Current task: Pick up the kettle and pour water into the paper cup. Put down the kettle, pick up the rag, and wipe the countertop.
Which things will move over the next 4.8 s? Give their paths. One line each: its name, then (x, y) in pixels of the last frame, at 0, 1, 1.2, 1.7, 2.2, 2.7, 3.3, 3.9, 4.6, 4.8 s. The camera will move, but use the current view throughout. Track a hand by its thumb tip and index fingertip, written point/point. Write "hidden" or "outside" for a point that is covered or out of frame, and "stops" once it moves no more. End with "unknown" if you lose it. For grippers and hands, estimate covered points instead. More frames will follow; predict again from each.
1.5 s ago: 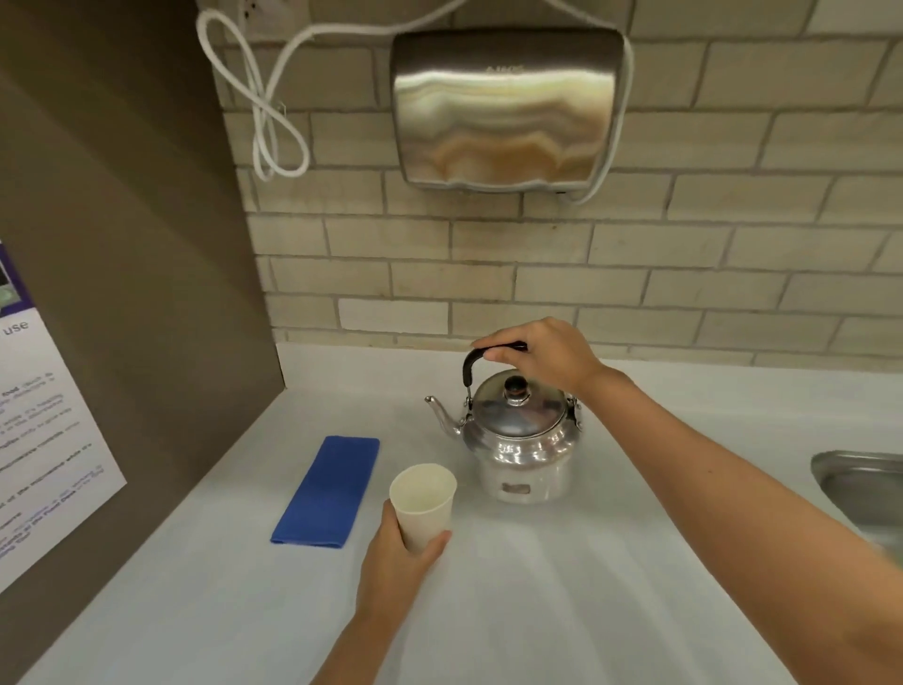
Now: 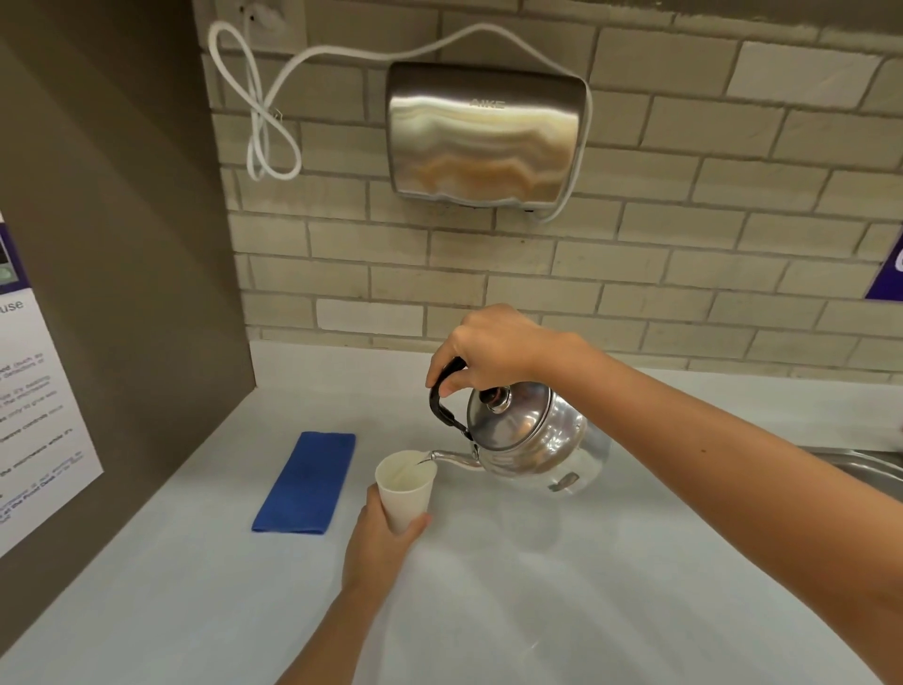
silver kettle with black handle: (529, 435) (531, 428) (531, 429) (532, 428) (532, 424) (534, 424) (529, 422) (523, 436) (449, 415) (443, 424)
right hand: (438, 391)/(428, 381) (435, 383)/(423, 375) (434, 383)/(422, 375) (434, 381)/(421, 372) (433, 379)/(421, 370) (432, 379)/(420, 369) (429, 380)/(417, 371) (452, 370)/(440, 360) (429, 343)/(424, 336) (422, 354)/(418, 350)

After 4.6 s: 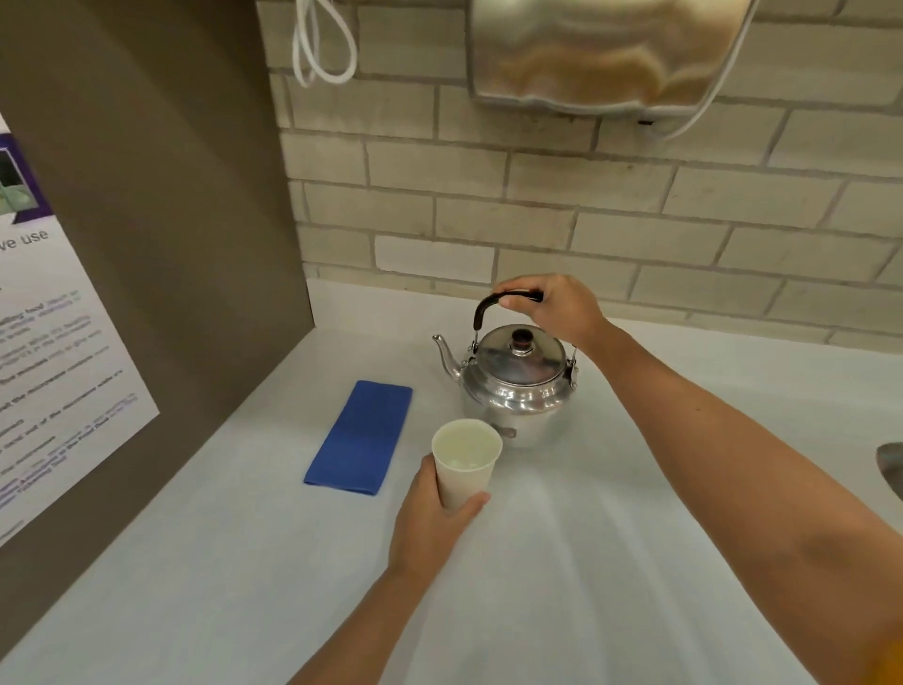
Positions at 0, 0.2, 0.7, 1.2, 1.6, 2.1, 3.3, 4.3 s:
folded blue rag: (361, 436) (361, 436) (361, 436) (361, 436) (361, 436) (350, 434) (494, 642) (634, 461)
left hand: (491, 493)/(453, 454) (488, 495)/(448, 453) (488, 494)/(447, 452) (477, 510)/(450, 449) (369, 436)/(384, 406) (381, 420)/(390, 394) (546, 600)/(524, 542) (676, 445)/(667, 415)
right hand: (499, 298)/(493, 288) (490, 309)/(485, 303) (494, 312)/(487, 304) (522, 319)/(520, 290) (561, 501)/(567, 462) (587, 544)/(589, 506) (706, 572)/(685, 528) (746, 522)/(735, 492)

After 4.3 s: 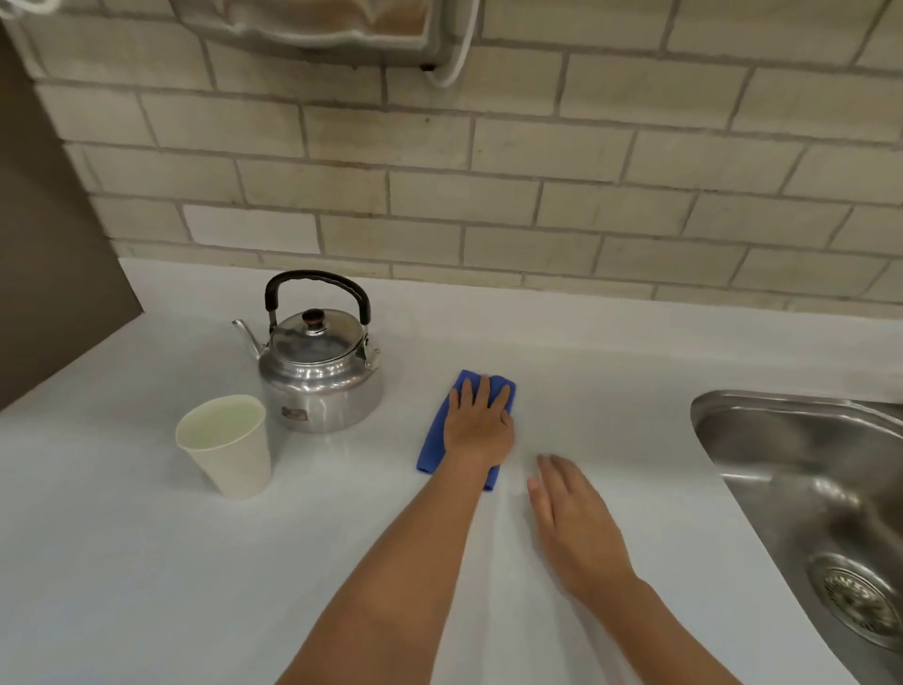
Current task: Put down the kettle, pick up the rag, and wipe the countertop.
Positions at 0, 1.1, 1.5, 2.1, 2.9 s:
folded blue rag: (467, 428) (252, 640) outside (29, 505) (146, 433)
left hand: (501, 408)/(499, 379) (311, 575)/(298, 517) (175, 614)/(178, 550) (78, 462)/(85, 425) (191, 405)/(198, 374)
right hand: (535, 477)/(539, 449) (372, 543)/(389, 486) (349, 548)/(367, 496) (322, 461)/(354, 426) (363, 445)/(398, 412)

